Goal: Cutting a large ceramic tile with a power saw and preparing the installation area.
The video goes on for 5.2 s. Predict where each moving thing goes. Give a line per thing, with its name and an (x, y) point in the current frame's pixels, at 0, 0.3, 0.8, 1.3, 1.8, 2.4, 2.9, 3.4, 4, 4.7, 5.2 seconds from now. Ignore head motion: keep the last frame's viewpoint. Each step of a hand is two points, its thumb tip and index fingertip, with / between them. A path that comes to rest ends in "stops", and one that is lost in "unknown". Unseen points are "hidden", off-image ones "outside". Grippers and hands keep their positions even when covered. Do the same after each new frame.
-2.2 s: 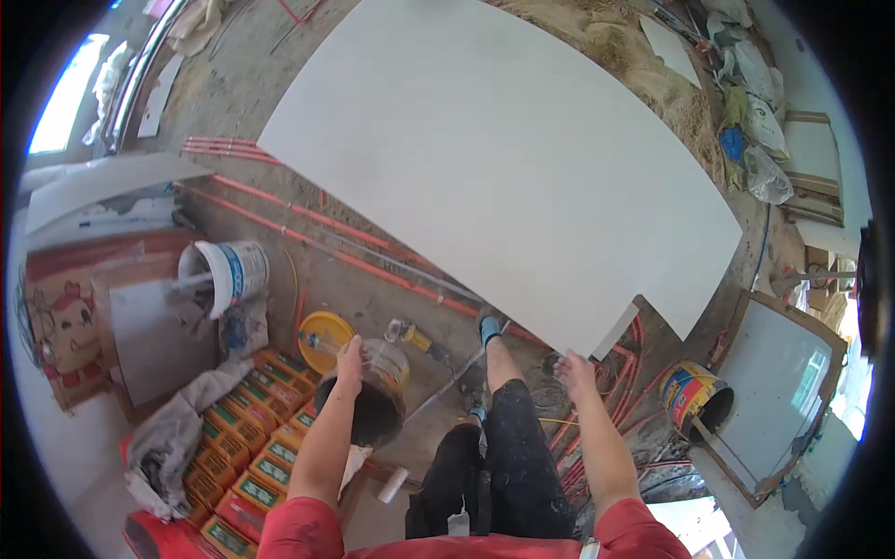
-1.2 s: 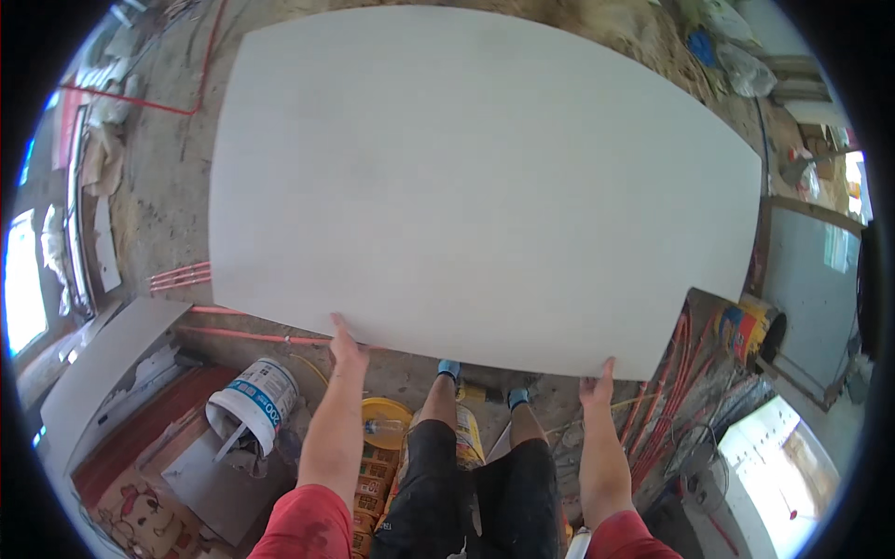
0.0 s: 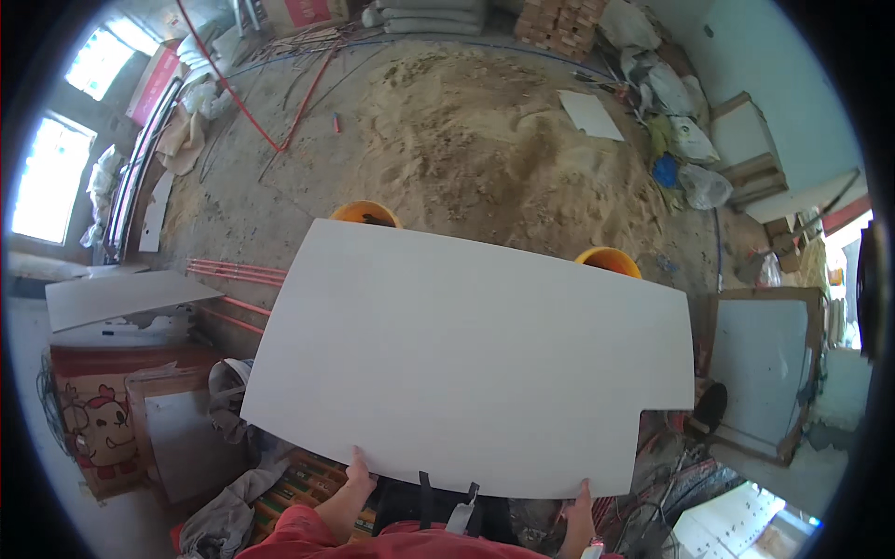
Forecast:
large white notched ceramic tile: (482, 363) (491, 376) (529, 238) (439, 171) (513, 170) (462, 248) (469, 261) (579, 244) stops
left hand: (354, 448)/(363, 452) (330, 455)/(335, 448) (280, 161)/(300, 189) (421, 248)/(429, 255) (451, 255)/(465, 246) (441, 335)/(457, 334) (441, 334)/(460, 322) (403, 259)/(413, 286) (456, 157)/(452, 169) unknown
right hand: (587, 480)/(581, 482) (651, 481)/(654, 473) (780, 268)/(797, 274) (593, 81)/(608, 52) (630, 12)/(646, 6) (511, 110)/(524, 111) (515, 147)/(527, 150) (625, 301)/(631, 302) (534, 523)/(528, 529) outside outside

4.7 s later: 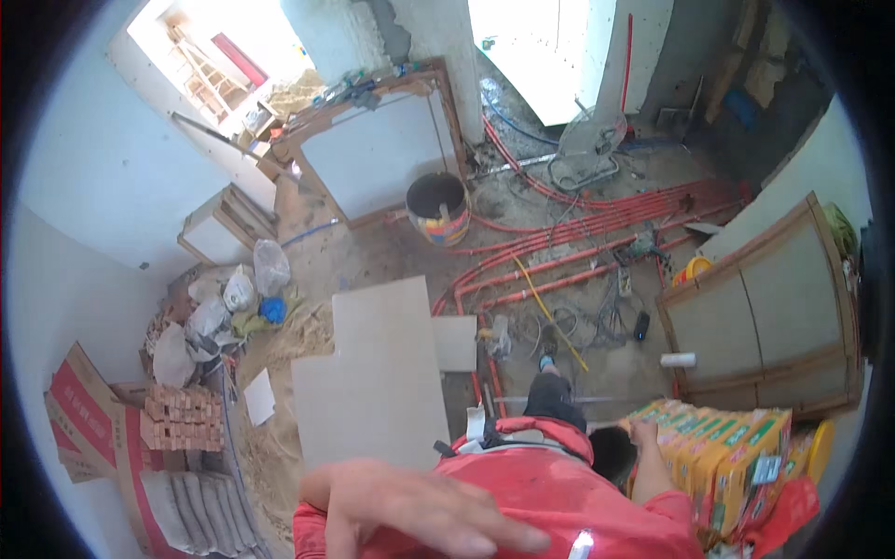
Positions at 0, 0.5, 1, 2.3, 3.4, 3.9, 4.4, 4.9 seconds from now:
cigarette: hidden hidden (540, 10) (509, 31) hidden hidden hidden hidden
left hand: outside/(484, 521) outside/(669, 16) (518, 10)/(547, 17) (518, 29)/(511, 35) outside (516, 40)/(523, 47) (523, 23)/(523, 24) (547, 82)/(550, 85)
right hand: (634, 422)/(637, 425) (678, 261)/(680, 265) (651, 186)/(653, 189) (588, 53)/(589, 55) (507, 23)/(509, 25) (466, 26)/(466, 27) (485, 48)/(482, 51) (499, 113)/(496, 117)

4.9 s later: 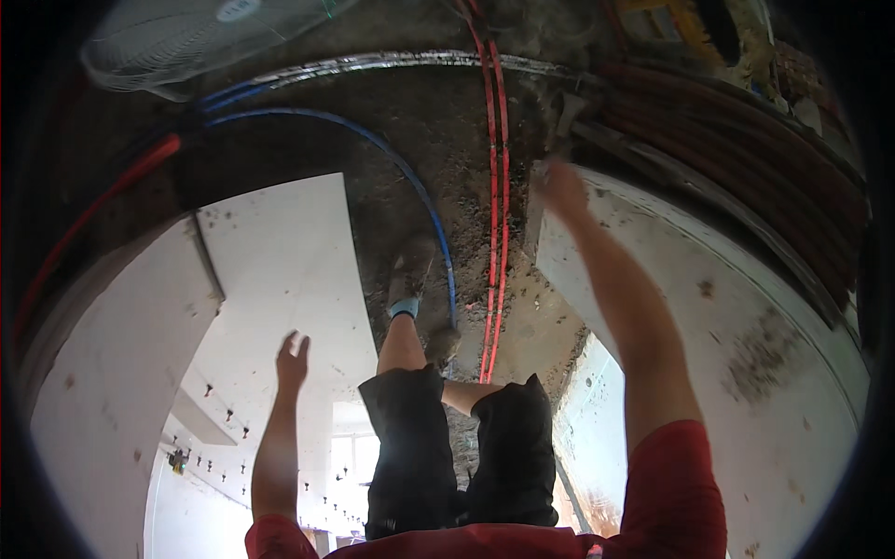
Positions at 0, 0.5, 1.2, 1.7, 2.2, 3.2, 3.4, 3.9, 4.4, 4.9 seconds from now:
wooden-handled hatchet: (594, 140) (613, 136) (550, 141) (598, 304) (531, 309) (668, 334) (560, 301) (657, 307) (456, 241) (461, 229)
left hand: (309, 340)/(298, 333) (271, 281)/(249, 284) (263, 281)/(243, 286) (270, 273)/(248, 276) stops
right hand: (547, 181)/(555, 174) (613, 138)/(617, 129) (546, 172)/(563, 159) (571, 351)/(591, 351) (546, 365)/(578, 363) (644, 364)/(638, 357) (585, 356)/(602, 357) (629, 337)/(627, 341) (462, 270)/(478, 271) (484, 252)/(501, 252)

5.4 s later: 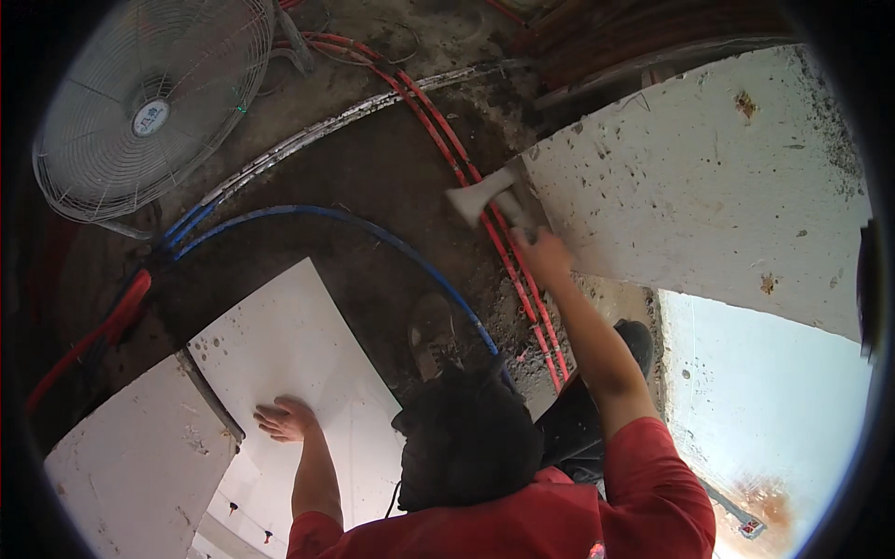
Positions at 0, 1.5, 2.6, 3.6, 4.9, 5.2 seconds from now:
wooden-handled hatchet: (513, 214) (526, 306) (581, 305) (576, 322) (728, 383) (683, 378)
left hand: (276, 402)/(255, 412) (270, 403)/(252, 412) (267, 401)/(249, 410) (267, 400)/(248, 410) (765, 42)/(724, 22) (748, 29)/(706, 14)
right hand: (504, 238)/(526, 242) (523, 325)/(530, 313) (585, 327)/(588, 314) (584, 336)/(585, 324) (720, 395)/(714, 390) (680, 374)/(676, 378)

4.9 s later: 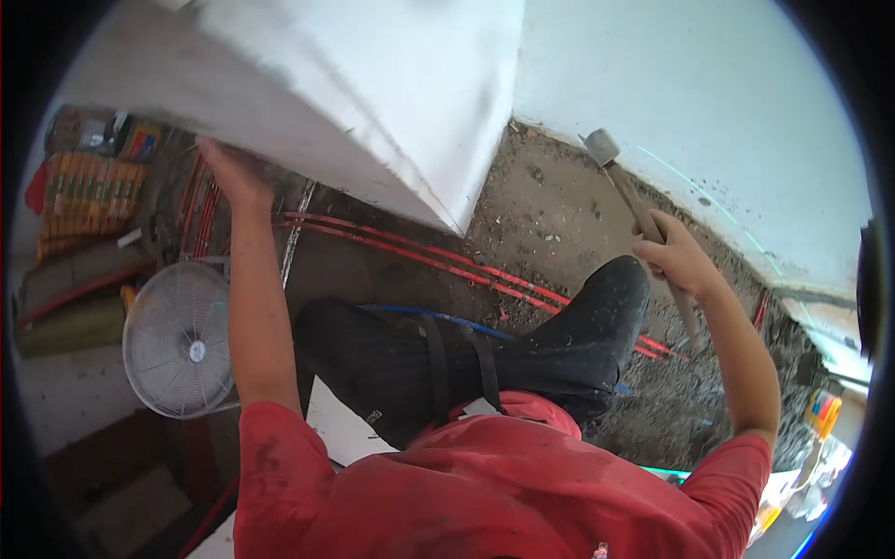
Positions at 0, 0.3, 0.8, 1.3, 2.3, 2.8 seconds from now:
wooden-handled hatchet: (643, 221) (590, 254) (527, 237) (500, 281) (488, 407) (497, 358)
left hand: (195, 144)/(218, 116) (199, 140)/(224, 112) (197, 139)/(224, 117) (201, 126)/(226, 85) (201, 114)/(225, 61) (198, 110)/(227, 59)
right hand: (633, 247)/(636, 241) (577, 255)/(581, 260) (524, 222)/(520, 226) (495, 274)/(487, 276) (486, 382)/(473, 373) (482, 333)/(483, 337)

